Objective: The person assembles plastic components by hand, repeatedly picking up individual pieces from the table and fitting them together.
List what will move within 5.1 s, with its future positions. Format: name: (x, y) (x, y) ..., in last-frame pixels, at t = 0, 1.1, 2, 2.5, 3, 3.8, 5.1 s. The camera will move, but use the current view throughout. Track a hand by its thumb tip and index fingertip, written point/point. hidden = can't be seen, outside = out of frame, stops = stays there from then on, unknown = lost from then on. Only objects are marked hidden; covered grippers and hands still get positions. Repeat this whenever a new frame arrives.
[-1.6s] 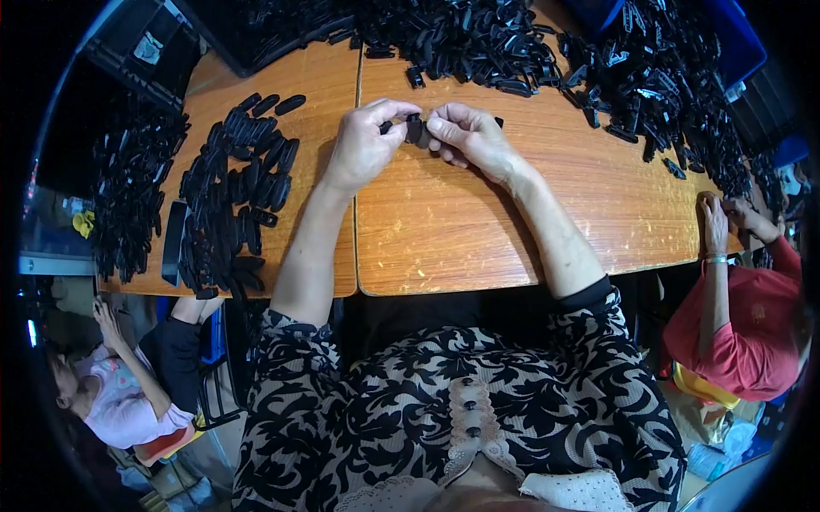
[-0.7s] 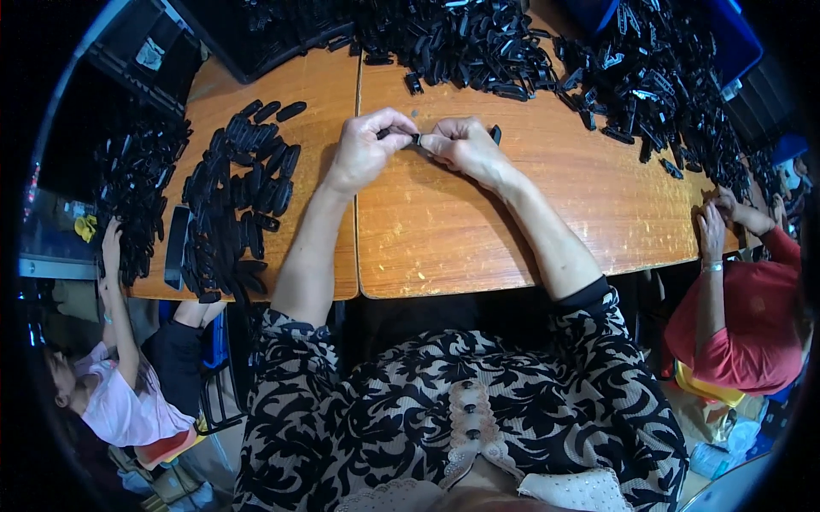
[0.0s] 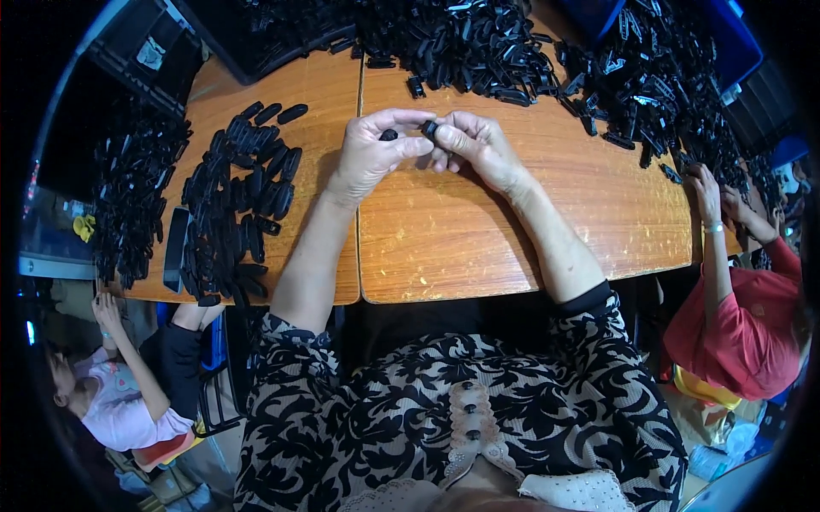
black plastic clip cover: (416, 87) (416, 87) (413, 119) (412, 138) (416, 147) (403, 146) hidden
black plastic clip frame: (500, 136) (500, 136) (452, 116) (436, 133) (433, 150) (417, 143) hidden
left hand: (428, 146)/(433, 124) (415, 121)/(426, 105) (424, 90)/(407, 87) (428, 151)/(419, 126) (431, 152)/(427, 135) (427, 160)/(429, 136) (406, 62)/(397, 52)
right hand: (439, 123)/(432, 137) (418, 145)/(427, 126) (454, 125)/(457, 118) (440, 126)/(438, 138) (428, 142)/(439, 157) (417, 139)/(438, 158) (458, 121)/(460, 106)

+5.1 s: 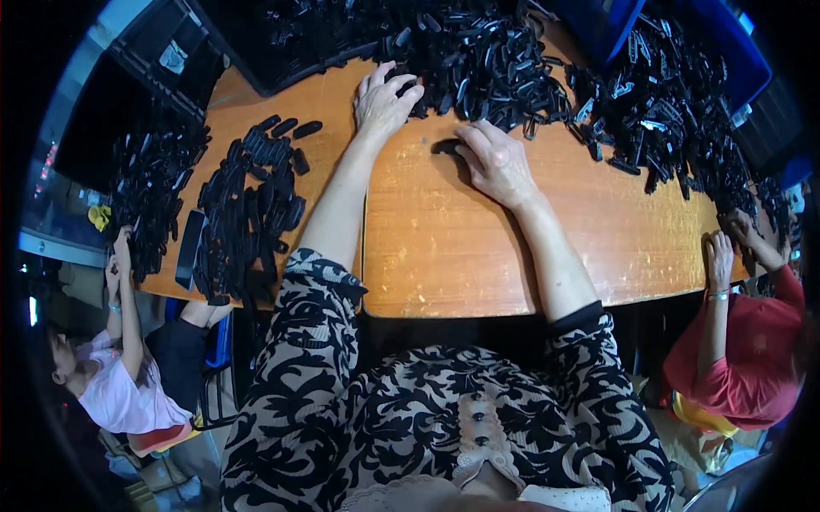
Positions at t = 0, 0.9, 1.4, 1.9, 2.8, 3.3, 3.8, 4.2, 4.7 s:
black plastic clip cover: hidden (405, 151) (387, 149) (423, 171) (422, 171) (424, 152) hidden hidden hidden
black plastic clip frame: (447, 146) (422, 181) (402, 202) (430, 176) (427, 175) (429, 158) hidden hidden hidden
black plastic clip frame: hidden (465, 145) (465, 145) (465, 145) (465, 145) (465, 145) (440, 156) (431, 160) (428, 172)
black plastic clip cover: hidden hidden hidden (364, 125) (364, 125) (364, 125) (364, 123) (409, 155) (420, 165)
left hand: (417, 85)/(409, 74) (401, 157)/(403, 141) (378, 149)/(392, 130) (417, 169)/(430, 159) (417, 167)/(430, 160) (413, 150)/(423, 134) (368, 128)/(356, 117) (409, 163)/(416, 146) (419, 179)/(428, 161)
right hand: (463, 147)/(466, 132) (431, 187)/(439, 175) (421, 197)/(399, 184) (432, 162)/(431, 179) (428, 165)/(436, 179) (440, 156)/(443, 166) (454, 157)/(449, 146) (433, 162)/(435, 160) (430, 164)/(434, 177)

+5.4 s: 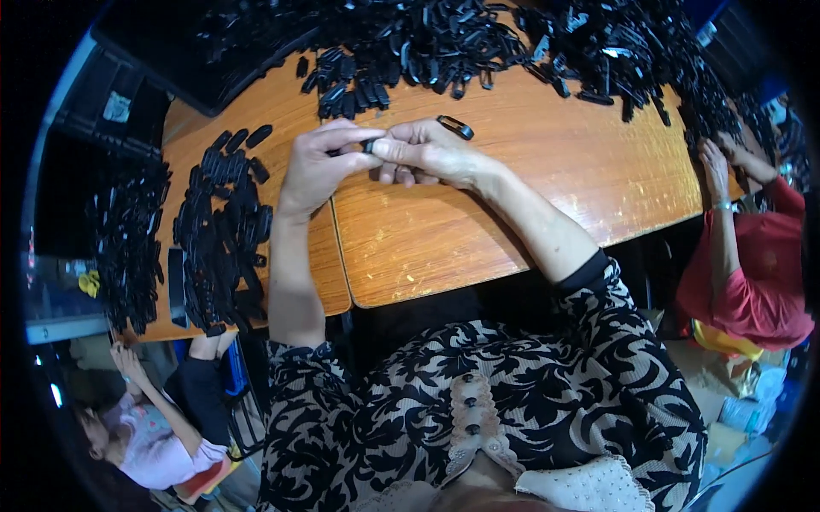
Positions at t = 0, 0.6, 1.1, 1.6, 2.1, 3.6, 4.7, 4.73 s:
black plastic clip frame: (455, 127) (419, 133) (389, 140) (388, 128) (393, 137) hidden hidden hidden
black plastic clip cover: hidden hidden (330, 103) (357, 138) (380, 141) hidden hidden hidden
black plastic clip cover: hidden hidden hidden hidden (347, 106) (347, 106) (381, 141) (382, 141)
black plastic clip frame: hidden hidden hidden hidden hidden (463, 93) (393, 142) (394, 142)
left hand: (371, 157)/(380, 130) (283, 110)/(288, 114) (328, 116)/(319, 103) (388, 139)/(376, 129) (397, 153)/(391, 136) (278, 150)/(268, 141) (399, 154)/(396, 133) (401, 154)/(398, 134)
right hand: (372, 146)/(384, 163) (438, 132)/(440, 125) (409, 143)/(412, 136) (394, 131)/(403, 139) (401, 126)/(403, 143) (445, 95)/(466, 87) (391, 135)/(396, 149) (391, 136)/(396, 151)

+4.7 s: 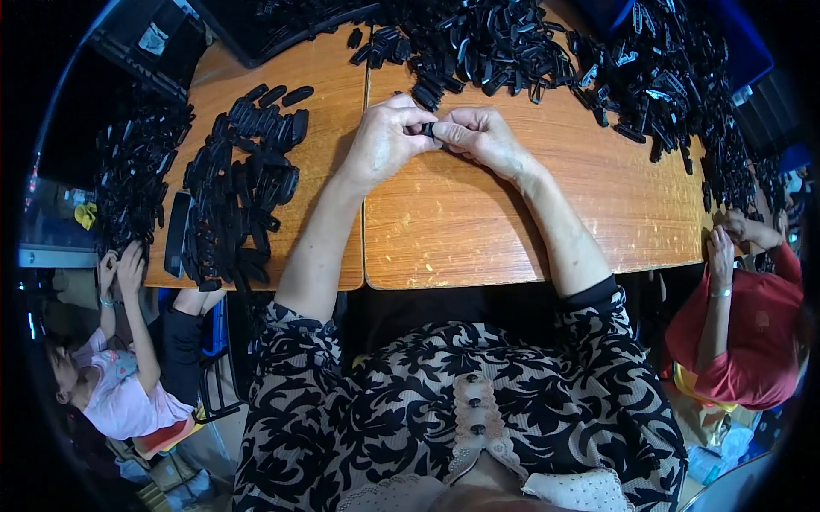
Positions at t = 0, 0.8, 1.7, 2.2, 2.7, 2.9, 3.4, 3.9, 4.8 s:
black plastic clip cover: hidden (406, 102) (406, 102) (417, 120) (422, 127) (425, 131) (411, 131) (405, 127) hidden
black plastic clip frame: hidden hidden (489, 97) (460, 115) (435, 129) (433, 135) (416, 133) (410, 128) hidden
left hand: (437, 145)/(438, 125) (432, 143)/(441, 120) (388, 100)/(400, 82) (404, 123)/(411, 112) (417, 130)/(428, 121) (417, 130)/(430, 122) (413, 131)/(432, 124) (413, 143)/(428, 114) (421, 118)/(413, 105)
right hand: (433, 125)/(434, 141) (436, 125)/(439, 139) (498, 107)/(500, 99) (469, 121)/(473, 108) (433, 127)/(439, 141) (432, 129)/(442, 149) (421, 129)/(430, 137) (420, 118)/(435, 146) (462, 120)/(464, 113)

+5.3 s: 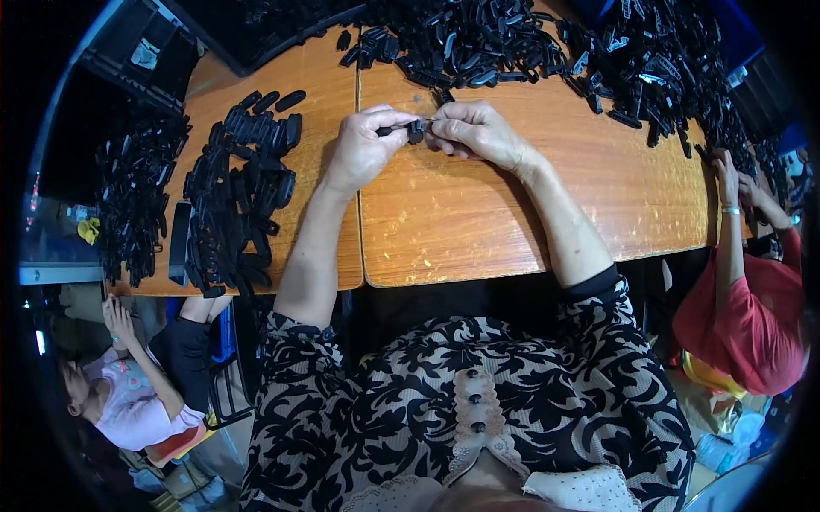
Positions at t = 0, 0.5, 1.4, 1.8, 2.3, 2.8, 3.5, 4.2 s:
black plastic clip cover: (413, 131) (413, 134) (363, 122) hidden hidden hidden hidden hidden
black plastic clip frame: (429, 125) (427, 136) (368, 127) hidden hidden hidden hidden hidden
black plastic clip cover: (443, 96) (443, 96) (443, 96) (443, 96) (426, 113) (426, 119) (428, 122) (414, 111)
black plastic clip frame: hidden hidden hidden hidden (464, 87) (446, 107) (438, 125) (419, 113)
left hand: (405, 133)/(415, 121) (410, 137)/(424, 126) (386, 124)/(388, 110) (320, 112)/(322, 90) (428, 125)/(431, 107) (430, 133)/(429, 111) (434, 134)/(434, 113) (428, 124)/(432, 101)
right hand: (434, 123)/(428, 136) (423, 131)/(444, 151) (469, 83)/(477, 82) (482, 83)/(501, 81) (459, 96)/(457, 83) (445, 102)/(441, 80) (434, 120)/(448, 131) (427, 106)/(432, 127)

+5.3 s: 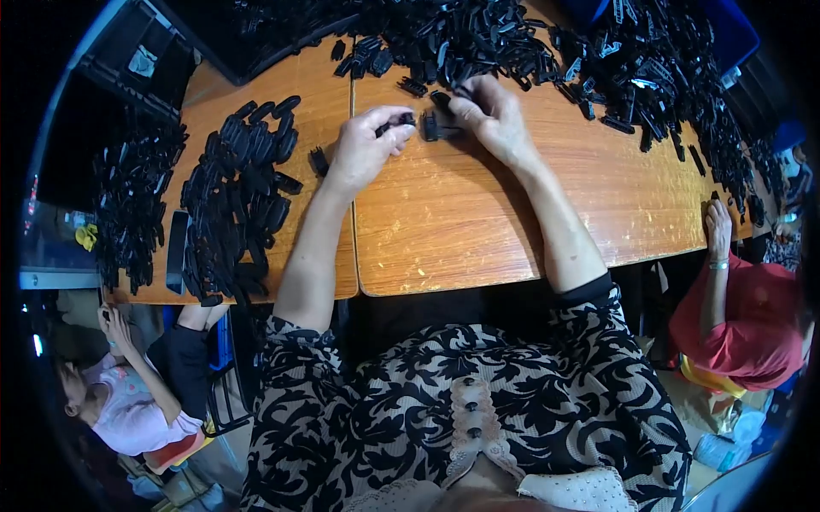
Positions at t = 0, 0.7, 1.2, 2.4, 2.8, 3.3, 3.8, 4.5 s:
black plastic clip cover: (398, 122) (414, 135) (424, 126) (397, 120) hidden hidden hidden hidden
black plastic clip frame: (464, 95) (428, 137) (433, 126) (402, 121) hidden hidden hidden hidden
black plastic clip frame: hidden (444, 168) (444, 168) (444, 168) (440, 165) (402, 147) (430, 124) (435, 131)
black plastic clip cover: (430, 125) (430, 125) (430, 125) (430, 125) (430, 125) (422, 123) (414, 120) (420, 130)
left hand: (410, 132)/(412, 114) (418, 147)/(426, 128) (427, 137)/(435, 118) (387, 98)/(399, 98) (277, 173)/(262, 177) (295, 172)/(310, 144) (403, 130)/(390, 121) (427, 148)/(425, 128)
right hand: (452, 102)/(459, 94) (425, 130)/(437, 142) (434, 124)/(439, 134) (441, 111)/(436, 128) (449, 163)/(438, 151) (418, 155)/(413, 141) (428, 135)/(427, 124) (435, 118)/(441, 115)

